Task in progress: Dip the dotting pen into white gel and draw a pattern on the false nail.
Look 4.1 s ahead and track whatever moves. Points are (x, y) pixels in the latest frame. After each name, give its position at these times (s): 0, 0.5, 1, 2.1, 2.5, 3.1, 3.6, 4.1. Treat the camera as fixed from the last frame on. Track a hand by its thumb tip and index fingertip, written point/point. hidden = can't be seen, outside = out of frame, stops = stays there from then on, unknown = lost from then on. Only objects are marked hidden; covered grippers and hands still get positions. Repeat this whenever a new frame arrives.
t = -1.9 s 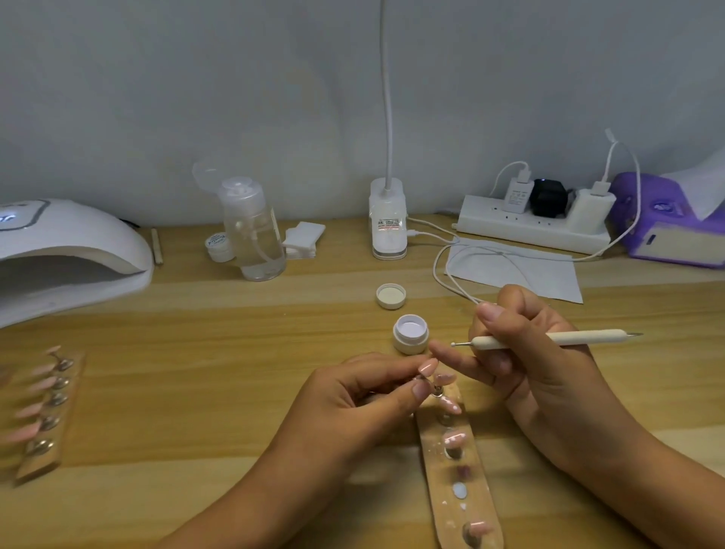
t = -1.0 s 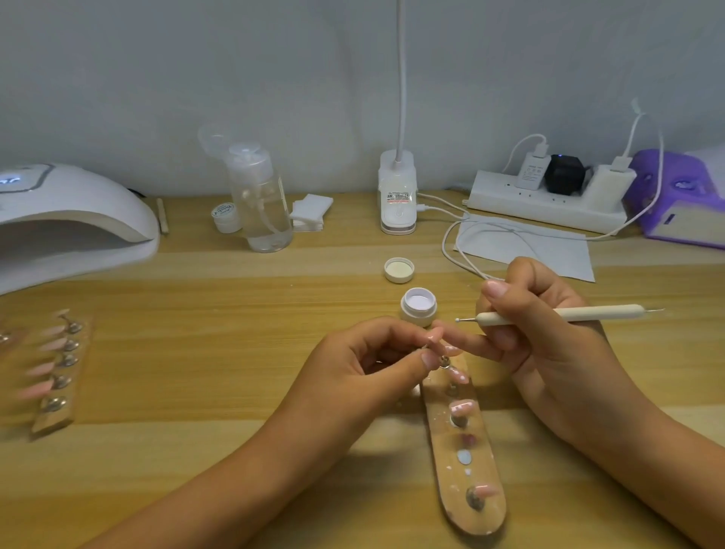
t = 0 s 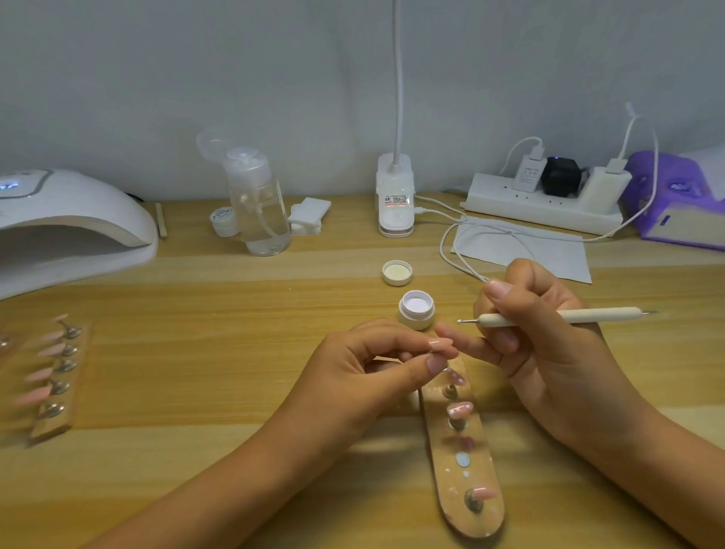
pink false nail on metal stand: (439, 346) (437, 342) (424, 331) (429, 336) (437, 345) stops
left hand: (446, 370)/(459, 360) (444, 360)/(453, 339) (430, 352)/(450, 327) (443, 353)/(458, 346) (449, 363)/(460, 355) stops
right hand: (482, 292)/(516, 317) (487, 290)/(520, 317) (485, 284)/(521, 314) (479, 294)/(514, 321) (469, 296)/(505, 322) stops

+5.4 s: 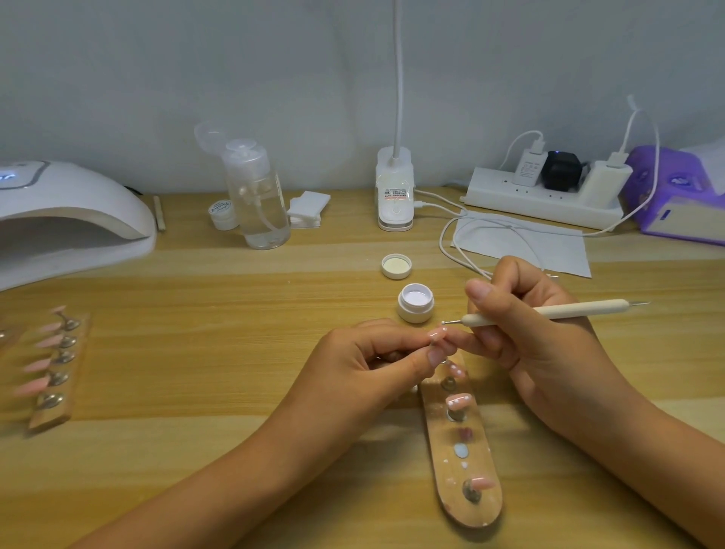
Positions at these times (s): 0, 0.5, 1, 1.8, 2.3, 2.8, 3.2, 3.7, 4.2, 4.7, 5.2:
right hand: (468, 288)/(500, 314) (466, 291)/(501, 318) (464, 295)/(499, 321) (465, 295)/(501, 321) (466, 296)/(501, 319) (474, 287)/(505, 314) (465, 298)/(500, 326) (460, 301)/(496, 326) (463, 304)/(496, 326) stops

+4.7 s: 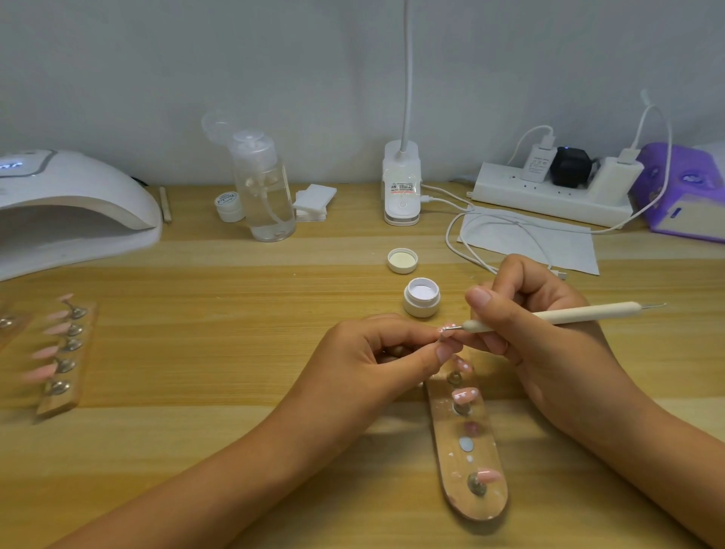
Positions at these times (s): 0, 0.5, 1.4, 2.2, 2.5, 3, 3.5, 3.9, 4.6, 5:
white dotting pen: (553, 317) (554, 317) (582, 266) (581, 268) (578, 271) (579, 270) (548, 252) (512, 214) (445, 236) (450, 233)
pink false nail on metal stand: (447, 334) (447, 334) (411, 317) (464, 440) (468, 436) stops
pink false nail on metal stand: (483, 480) (483, 480) (483, 480) (483, 480) (483, 480) (483, 480) (505, 489) (419, 287) (389, 277) (391, 278)
left hand: (455, 353)/(466, 344) (455, 353)/(467, 342) (436, 342)/(414, 319) (468, 450)/(440, 445) (465, 437)/(438, 434) (464, 456)/(454, 447) (481, 481)/(509, 473) (429, 318)/(419, 311) (413, 294)/(407, 279) (401, 296)/(422, 283)
right hand: (475, 295)/(505, 320) (478, 297)/(504, 320) (551, 216)/(572, 258) (545, 215)/(565, 257) (541, 218)/(560, 258) (540, 219)/(559, 256) (519, 259)/(486, 253) (482, 221)/(460, 234) (414, 240)/(415, 259) (421, 238)/(418, 251)

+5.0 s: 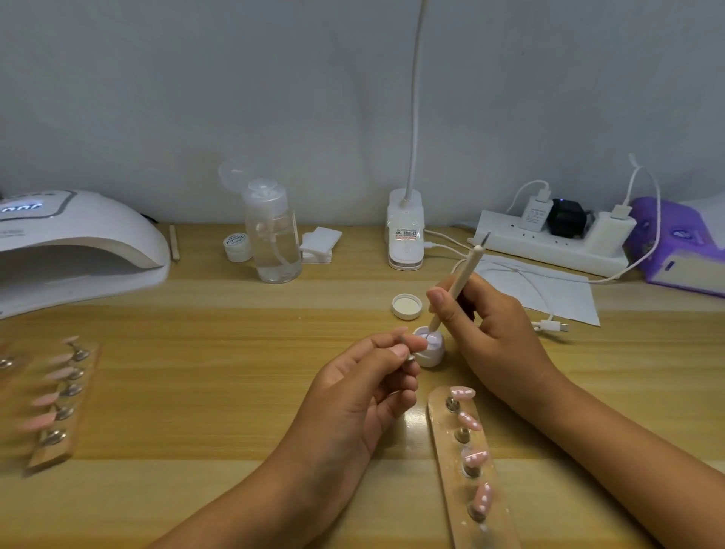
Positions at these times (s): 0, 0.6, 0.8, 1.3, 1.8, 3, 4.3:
white dotting pen: (457, 288) (586, 332) (581, 345) (574, 351) (582, 357) (580, 359) (564, 364)
pink false nail on metal stand: (401, 334) (414, 340) (419, 348) (465, 383) (455, 373) (446, 367) (454, 379)
left hand: (411, 353)/(431, 339) (422, 362)/(438, 347) (438, 366)/(451, 354) (463, 400)/(480, 381) (464, 394)/(473, 371) (452, 385)/(467, 367) (465, 399)/(472, 391)
right hand: (428, 291)/(425, 303) (513, 301)/(545, 324) (513, 315)/(551, 338) (505, 310)/(535, 351) (506, 324)/(535, 355) (499, 321)/(532, 355) (480, 337)/(516, 363)

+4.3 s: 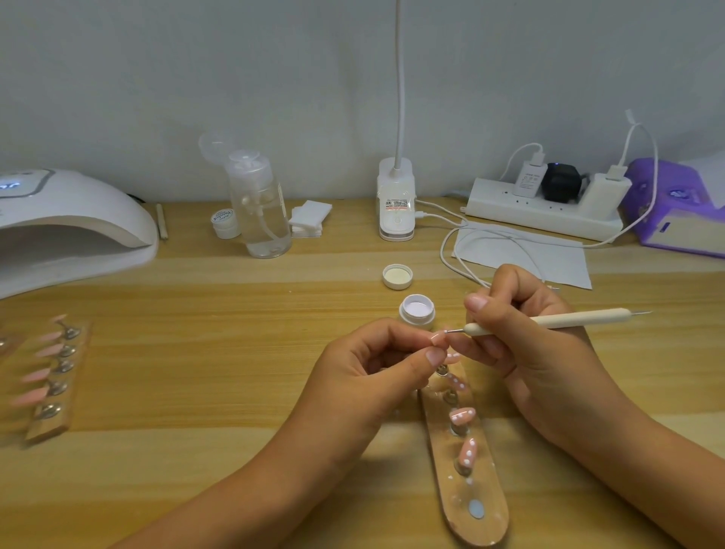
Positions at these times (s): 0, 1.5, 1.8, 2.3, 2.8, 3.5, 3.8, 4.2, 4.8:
white dotting pen: (548, 321) (549, 323) (549, 322) (563, 199) (451, 248) (438, 255) (437, 256) (450, 250) (569, 241)
pink false nail on metal stand: (438, 340) (438, 340) (439, 339) (424, 327) (425, 321) (447, 340) (443, 338) (440, 335) (435, 331)
left hand: (449, 359)/(457, 350) (449, 360)/(456, 353) (446, 361)/(454, 356) (444, 342)/(442, 332) (429, 338)/(442, 331) (449, 359)/(466, 349) (447, 354)/(462, 342) (445, 354)/(459, 342) (442, 351)/(460, 330)
right hand: (466, 299)/(501, 323) (465, 301)/(505, 327) (468, 299)/(508, 327) (501, 202)/(490, 200) (424, 266)/(421, 276) (414, 281)/(417, 292) (413, 281)/(414, 289) (423, 269)/(418, 275) (494, 229)/(507, 242)

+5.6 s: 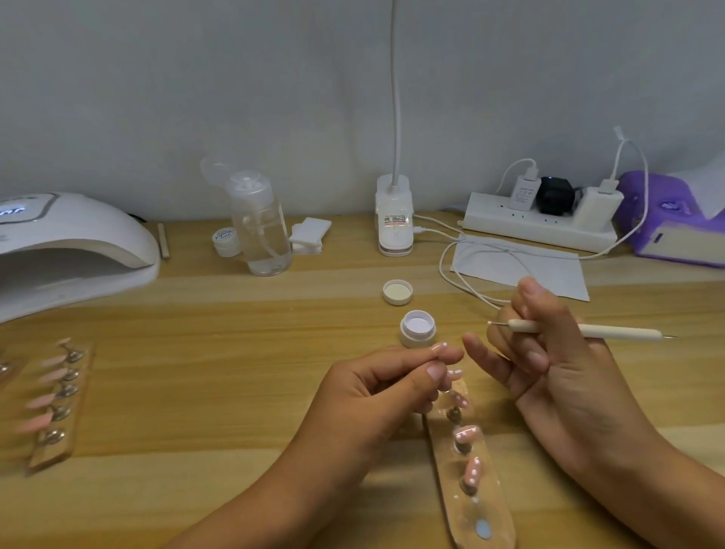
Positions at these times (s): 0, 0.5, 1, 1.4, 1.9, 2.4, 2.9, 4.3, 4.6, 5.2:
white dotting pen: (583, 331) (588, 343) (584, 350) (585, 352) (570, 352) (564, 355) (563, 355) (563, 357) (563, 357) (568, 352)
left hand: (443, 371)/(463, 351) (449, 366)/(460, 346) (441, 372)/(458, 343) (442, 373)/(459, 347) (449, 369)/(461, 360) (453, 378)/(468, 369) stops
right hand: (516, 283)/(525, 320) (498, 304)/(534, 330) (490, 311)/(524, 337) (488, 312)/(521, 340) (479, 321)/(510, 346) (474, 329)/(506, 350) (483, 334)/(507, 352) (483, 332)/(506, 350) (483, 336)/(502, 350) (481, 328)/(514, 351)

